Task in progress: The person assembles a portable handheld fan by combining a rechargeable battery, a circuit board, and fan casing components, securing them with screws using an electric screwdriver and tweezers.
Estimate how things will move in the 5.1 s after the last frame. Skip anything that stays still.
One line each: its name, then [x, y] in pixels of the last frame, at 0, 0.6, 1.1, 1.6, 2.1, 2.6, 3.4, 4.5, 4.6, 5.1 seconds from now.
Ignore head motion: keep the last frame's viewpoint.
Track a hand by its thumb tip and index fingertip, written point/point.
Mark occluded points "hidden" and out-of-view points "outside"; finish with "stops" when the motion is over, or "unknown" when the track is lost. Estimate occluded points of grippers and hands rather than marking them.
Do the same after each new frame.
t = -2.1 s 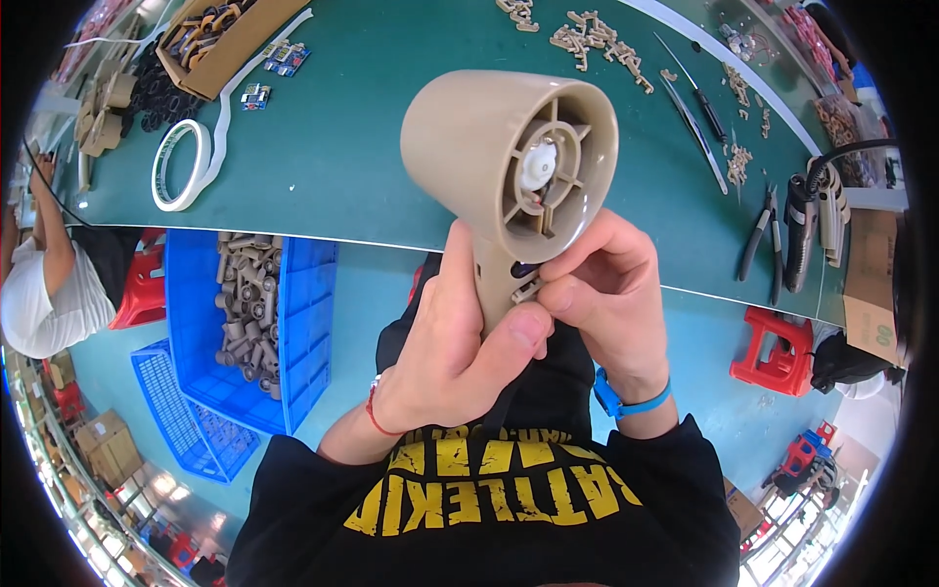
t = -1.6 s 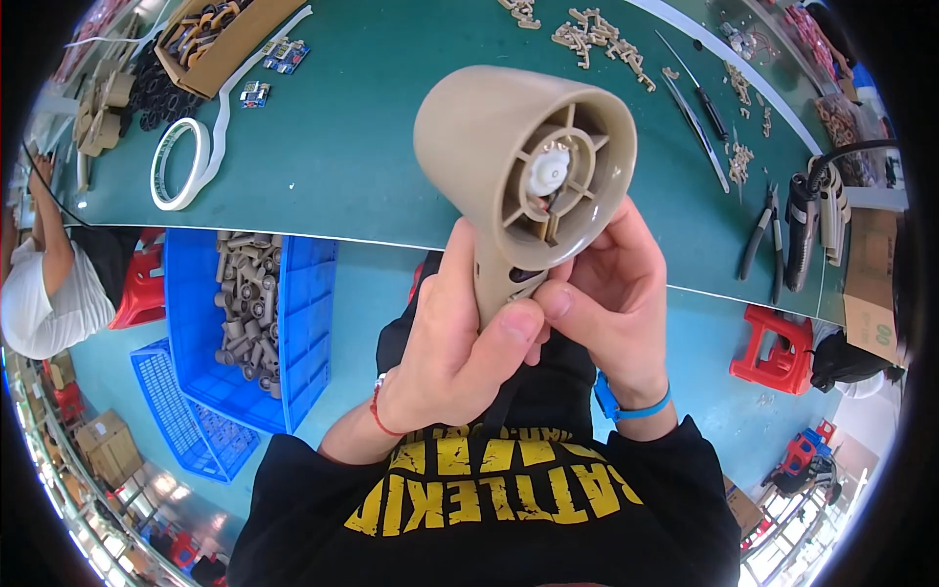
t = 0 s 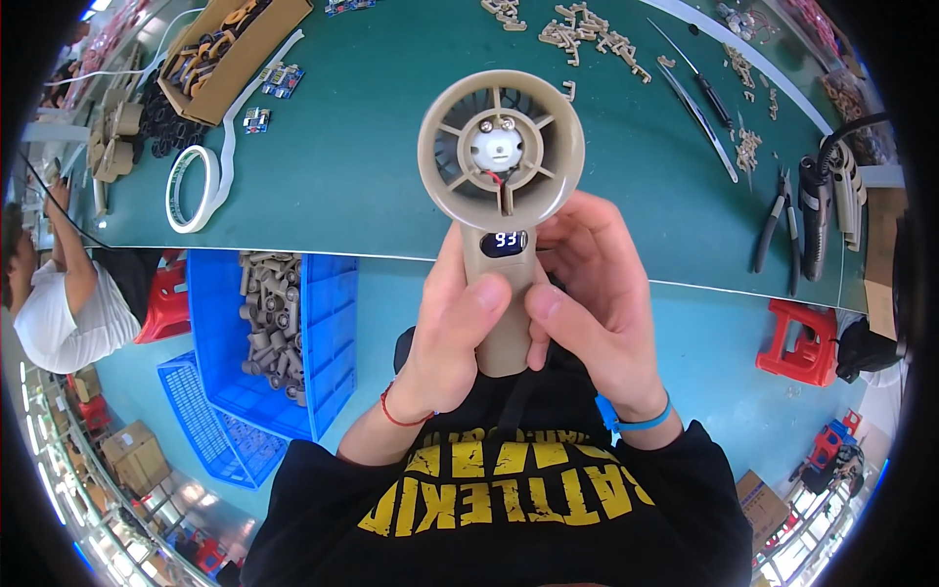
beige handheld fan body: [500, 183] [499, 175] [498, 172] [472, 265] [483, 281] [462, 202] [469, 195] stops
beige handle cover with display window: [506, 286] [517, 276] [518, 262] [576, 284] [573, 288] [688, 179] [749, 124] [658, 153] [660, 171] [670, 187]
left hand: [502, 270]/[535, 215] [503, 260]/[529, 204] [511, 269]/[524, 193] [513, 379]/[349, 137] [544, 338]/[511, 198] [495, 249]/[441, 131] [481, 240]/[440, 131] [476, 242]/[435, 130] [473, 241]/[432, 131] [459, 231]/[426, 129]
right hand: [534, 297]/[535, 195] [526, 295]/[534, 183] [517, 303]/[533, 185] [525, 321]/[538, 223] [537, 350]/[545, 265] [687, 149]/[647, 127] [752, 75]/[733, 69] [653, 173]/[656, 113] [653, 196]/[653, 119] [705, 76]/[709, 76]

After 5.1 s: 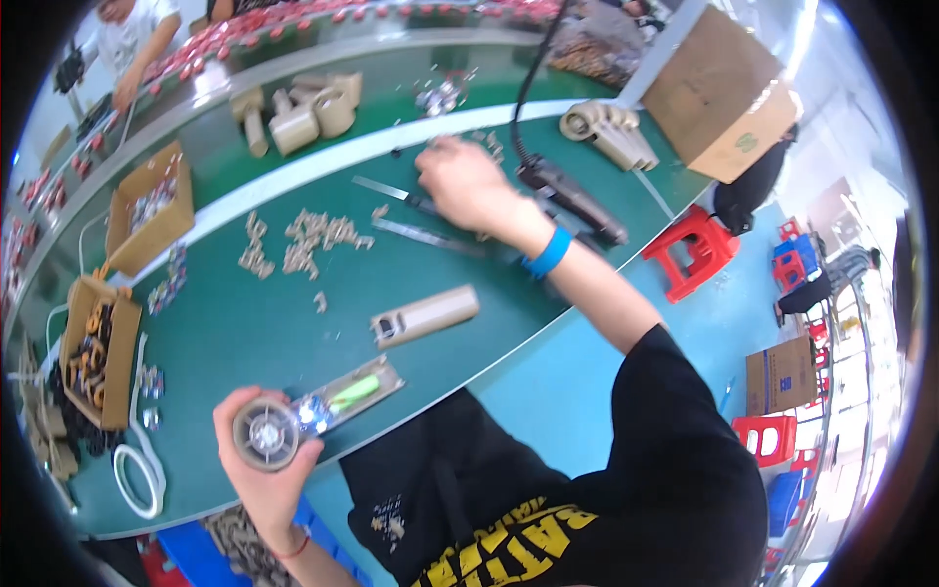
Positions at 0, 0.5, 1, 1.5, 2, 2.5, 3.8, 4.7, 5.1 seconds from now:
beige handheld fan body: [301, 418] [291, 419] [324, 388] [284, 422] [300, 422] [303, 419] [287, 404] [274, 397] [252, 346]
beige handle cover with display window: [425, 316] [425, 316] [425, 316] [425, 316] [425, 316] [420, 324] [367, 428] [354, 435] [293, 398]
small beige plastic switch piece: hidden hidden hidden hidden [414, 274] [387, 272] [387, 272] [387, 272] [393, 277]
left hand: [314, 443]/[253, 389] [296, 432]/[244, 386] [285, 422]/[234, 374] [284, 435]/[227, 380] [327, 445]/[250, 388] [332, 438]/[258, 378] [336, 439]/[220, 368] [332, 424]/[344, 377] [288, 381]/[303, 349]
right hand: [430, 180]/[435, 176] [439, 232]/[448, 227] [297, 270]/[289, 266] [340, 296]/[330, 287] [438, 274]/[420, 271] [435, 349]/[405, 309] [379, 469]/[367, 433] [378, 412]/[371, 415] [407, 280]/[398, 270]

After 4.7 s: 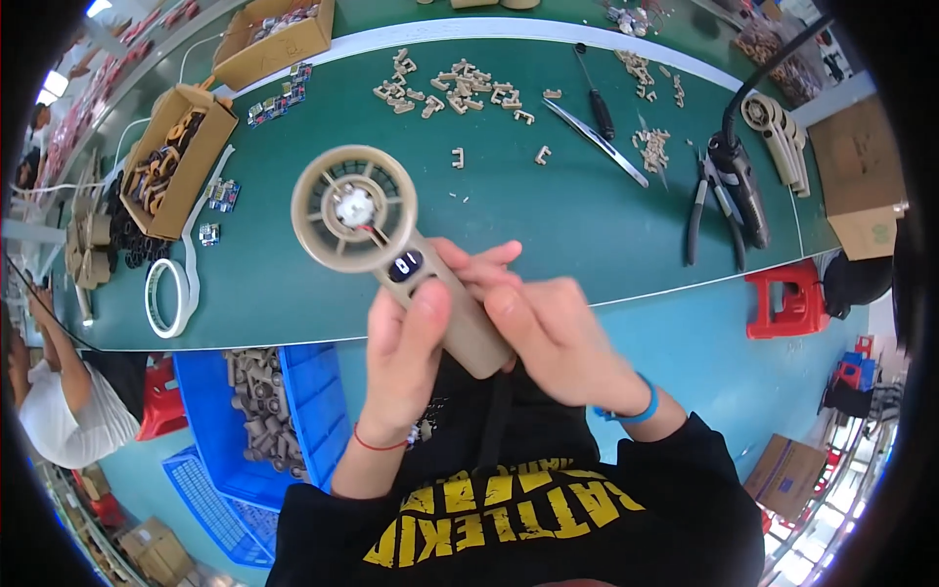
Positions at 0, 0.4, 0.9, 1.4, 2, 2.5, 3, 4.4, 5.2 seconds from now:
beige handheld fan body: [374, 235] [368, 173] [393, 182] [408, 188] [425, 195] [431, 200] [428, 200] [435, 215] [419, 209]
beige handle cover with display window: [452, 311] [394, 246] [420, 256] [428, 267] [438, 280] [436, 280] [435, 283] [429, 290] [427, 285]
small beige plastic switch piece: [543, 154] [547, 164] [447, 234] [454, 235] [447, 257] [449, 265] [445, 268] hidden hidden
left hand: [435, 289]/[463, 242] [398, 223]/[426, 197] [439, 256]/[438, 194] unknown
right hand: [484, 297]/[471, 298] [562, 173]/[556, 160] [467, 247]/[453, 216] [456, 264]/[450, 223] [460, 256]/[465, 247] [458, 264]/[466, 247] [460, 274]/[453, 254] [452, 290]/[461, 221] [451, 287]/[456, 227]

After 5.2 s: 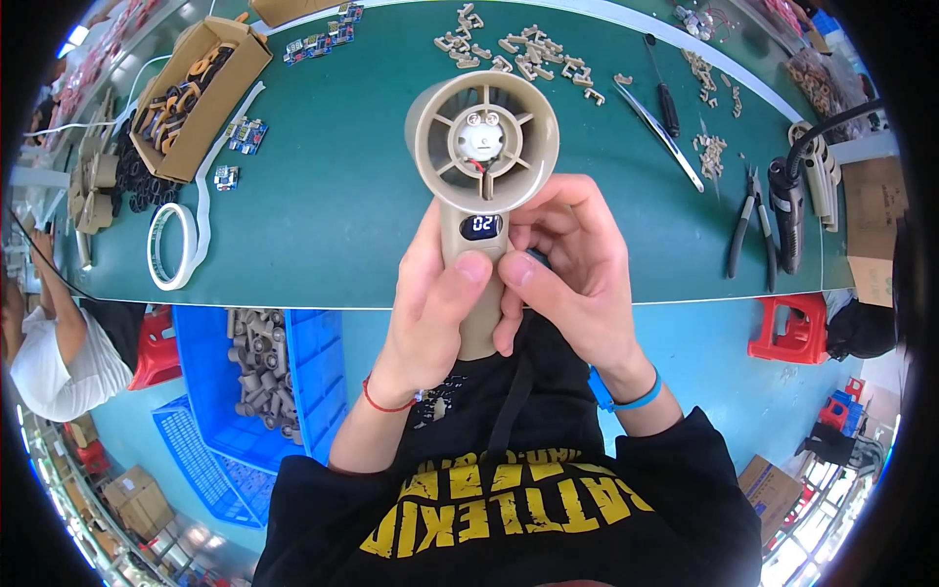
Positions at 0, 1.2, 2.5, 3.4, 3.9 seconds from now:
beige handheld fan body: [481, 176] [464, 270] [458, 256] [471, 252] [467, 250]
beige handle cover with display window: [481, 264] [556, 289] [637, 208] stops
black electric screwdriver: [786, 214] [786, 214] [792, 185] [776, 249] [630, 177]
left hand: [479, 247]/[504, 200] [509, 337]/[459, 204] [433, 279]/[455, 222] [443, 266]/[455, 227] [446, 269]/[451, 223]
right hand: [505, 269]/[517, 202] [524, 344]/[544, 261] [800, 198]/[812, 180] unknown

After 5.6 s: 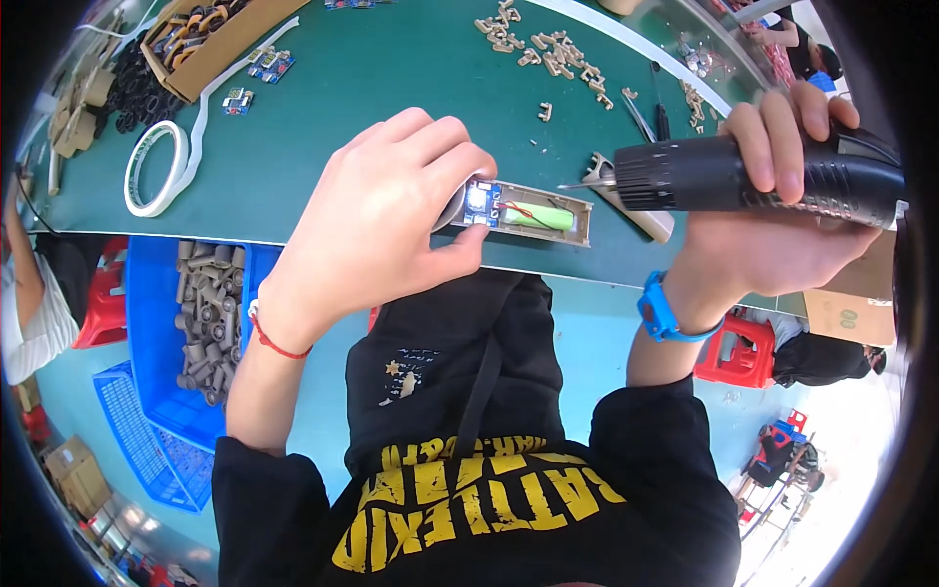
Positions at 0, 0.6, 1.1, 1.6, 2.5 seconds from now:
beige handheld fan body: [496, 207] [494, 213] [477, 212] stops
black electric screwdriver: [741, 173] [760, 208] [743, 204] [733, 216] [727, 208]
left hand: [463, 220]/[479, 178] [449, 224]/[476, 177] [439, 232]/[450, 178] [436, 230]/[447, 184] [421, 228]/[460, 175]
right hand: [882, 231]/[847, 128] [831, 226]/[814, 177] [810, 213]/[794, 177] [817, 224]/[798, 180] [798, 200]/[779, 171]

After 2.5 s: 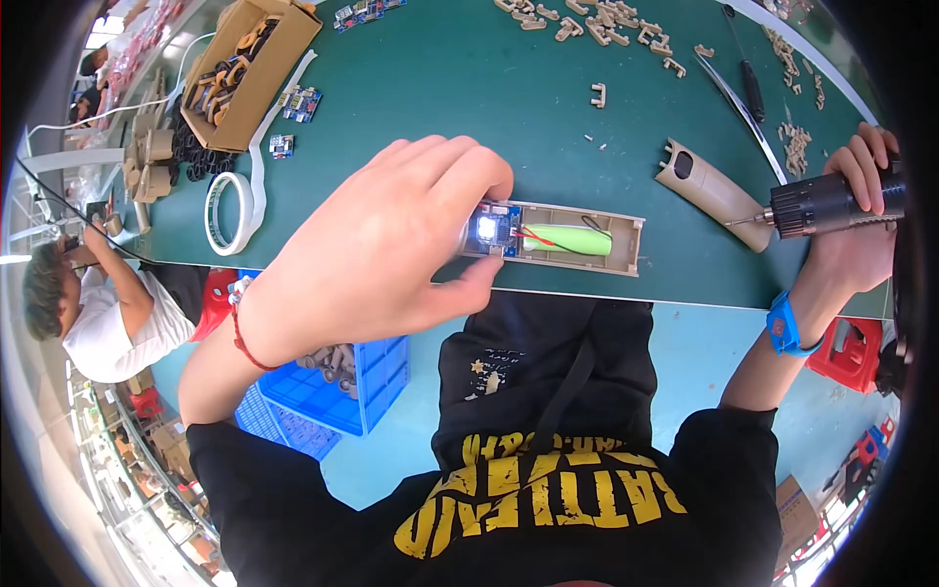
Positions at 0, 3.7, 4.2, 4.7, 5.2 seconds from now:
beige handheld fan body: [521, 235] [515, 264] [521, 259] [529, 263] [621, 263]
black electric screwdriver: [836, 203] hidden hidden [854, 248] [863, 221]
left hand: [467, 256]/[494, 199] [468, 277]/[500, 228] [459, 265]/[489, 228] [496, 270]/[532, 235] [591, 260]/[645, 170]

